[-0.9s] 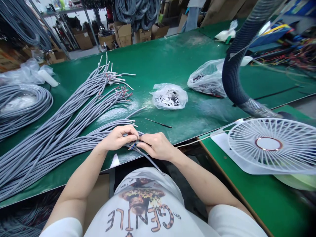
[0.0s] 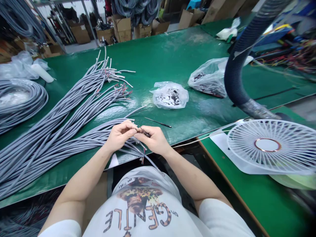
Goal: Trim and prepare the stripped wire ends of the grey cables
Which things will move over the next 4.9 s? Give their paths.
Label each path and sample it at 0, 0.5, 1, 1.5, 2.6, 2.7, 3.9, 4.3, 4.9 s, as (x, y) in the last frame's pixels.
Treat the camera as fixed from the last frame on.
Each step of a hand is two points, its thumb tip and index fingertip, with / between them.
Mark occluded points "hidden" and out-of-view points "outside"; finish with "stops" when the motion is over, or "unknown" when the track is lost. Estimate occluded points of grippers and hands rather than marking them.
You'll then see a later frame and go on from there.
black thread snips: (144, 132) (181, 111) (153, 134) (149, 135) (178, 118) stops
thin black pick tool: (159, 122) (159, 122) (159, 122) (159, 122) (156, 121) (156, 121) (136, 122) stops
grey cable: (132, 132) (134, 143) (136, 141) (136, 133) hidden hidden hidden hidden hidden
grey cable: hidden hidden hidden hidden (123, 119) (124, 120) (128, 117) stops
left hand: (136, 130)/(136, 130) (138, 155)/(138, 153) (134, 145)/(136, 144) (133, 134)/(137, 132) (123, 121)/(120, 121) (123, 119)/(120, 120) (129, 120)/(132, 116) stops
right hand: (135, 135)/(140, 139) (173, 110)/(170, 112) (143, 138)/(145, 144) (138, 135)/(137, 129) (161, 122)/(159, 119) (161, 123)/(159, 121) (138, 124)/(133, 122) stops

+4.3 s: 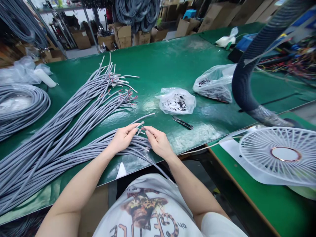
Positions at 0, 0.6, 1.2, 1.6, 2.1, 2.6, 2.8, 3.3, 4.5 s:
thin black pick tool: (145, 130) (146, 130) (146, 130) (139, 134) (144, 130) (143, 130) (141, 134) (144, 131) (140, 129)
left hand: (137, 129)/(140, 125) (137, 128)/(140, 123) (136, 129)/(140, 124) (136, 128)/(139, 123) (136, 128)/(139, 124) (137, 131)/(139, 131) (135, 127)/(138, 130) (134, 126)/(137, 129) (132, 123)/(132, 131)
right hand: (147, 132)/(140, 129) (147, 132)/(140, 130) (147, 131)/(141, 129) (141, 137)/(134, 135) (146, 132)/(140, 127) (142, 133)/(142, 138) (142, 137)/(139, 140) (146, 133)/(140, 131) (144, 132)/(138, 129)

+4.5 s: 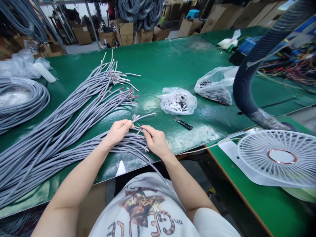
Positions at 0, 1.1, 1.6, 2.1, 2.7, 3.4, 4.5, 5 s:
thin black pick tool: (141, 128) (148, 131) (148, 132) (147, 132) (143, 131) (147, 132) (142, 130) (149, 130)
grey cable: (133, 121) (136, 124) (138, 127) stops
left hand: (133, 121)/(133, 129) (134, 124)/(136, 131) (136, 128)/(137, 131) (137, 129)/(137, 131) (138, 131)/(136, 138) (136, 129)/(136, 127) (137, 131)/(137, 130) (135, 129)/(136, 133)
right hand: (144, 130)/(139, 128) (150, 134)/(144, 132) (151, 135)/(146, 133) (150, 135)/(146, 134) (144, 134)/(144, 140) (150, 135)/(145, 132) (145, 132)/(140, 134) (155, 135)/(148, 130)

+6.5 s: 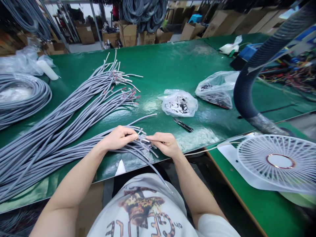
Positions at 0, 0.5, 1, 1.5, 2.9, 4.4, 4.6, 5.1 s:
thin black pick tool: (147, 139) (145, 141) (149, 138) (150, 136) (168, 121) (139, 125) (140, 124) (138, 120)
grey cable: (138, 136) (139, 138) (140, 135) (142, 136) (133, 125) (133, 121) (133, 119) (128, 118)
left hand: (138, 136)/(133, 143) (139, 139)/(133, 146) (138, 136)/(141, 139) (137, 136)/(146, 135) (134, 126)/(134, 111) (132, 121)/(133, 112) (132, 121)/(134, 114) (127, 119)/(132, 115)
right hand: (152, 140)/(144, 139) (150, 143)/(143, 142) (150, 139)/(147, 139) (151, 137)/(146, 138) (146, 128)/(144, 118) (135, 122)/(133, 124) (136, 121)/(135, 126) (132, 122)/(135, 128)

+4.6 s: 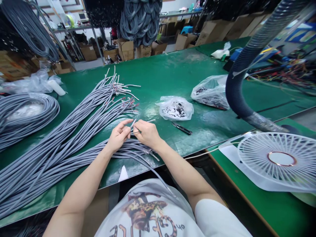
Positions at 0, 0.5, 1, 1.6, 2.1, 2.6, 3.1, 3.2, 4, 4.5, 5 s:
black thread snips: (182, 129) (182, 129) (182, 129) (182, 129) (178, 126) (181, 128) (146, 134) (145, 134) (160, 123) (147, 138) (148, 139)
thin black pick tool: (138, 130) (137, 126) (151, 126) (163, 130) (161, 134) stops
grey cable: (132, 126) (128, 125) (127, 127) (129, 129) (140, 133) (140, 130) (137, 130) (137, 130) (141, 134) (140, 135) (141, 139)
left hand: (131, 127)/(133, 121) (126, 126)/(131, 122) (127, 126)/(132, 125) (129, 129)/(132, 130) (142, 131)/(141, 132) (141, 130)/(141, 135) (139, 128)/(137, 136) (139, 128)/(137, 136) (141, 131)/(138, 139) (143, 132)/(138, 139) (146, 141)/(142, 149)
right hand: (135, 127)/(134, 132) (131, 129)/(135, 134) (143, 129)/(140, 130) (159, 131)/(156, 134) (178, 129)/(177, 125) (179, 130)/(178, 128) (145, 137)/(142, 139) (144, 136)/(143, 140) (157, 125)/(153, 126) (147, 135)/(145, 137) (149, 141)/(148, 143)

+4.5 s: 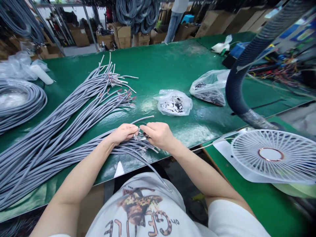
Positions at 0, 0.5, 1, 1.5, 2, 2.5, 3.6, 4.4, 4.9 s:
black thread snips: (145, 134) (146, 134) (150, 125) (149, 127) (147, 121) (148, 123) (144, 120) (140, 128) (144, 130)
grey cable: (138, 130) (138, 134) (137, 128) (137, 126) (139, 131) (135, 127) (133, 123) stops
left hand: (141, 127)/(135, 135) (143, 137)/(139, 145) (137, 130)/(137, 130) (139, 128)/(138, 127) (142, 135)/(139, 135) (135, 130)/(134, 124) (137, 127)/(134, 129) (135, 125)/(132, 126) (132, 123)/(128, 125)
right hand: (145, 130)/(142, 132) (147, 136)/(146, 139) (139, 132)/(141, 133) (148, 129)/(141, 123) (140, 127)/(142, 130) (139, 127)/(141, 129) (135, 122)/(137, 125) (139, 129)/(134, 129) (140, 130)/(140, 125)

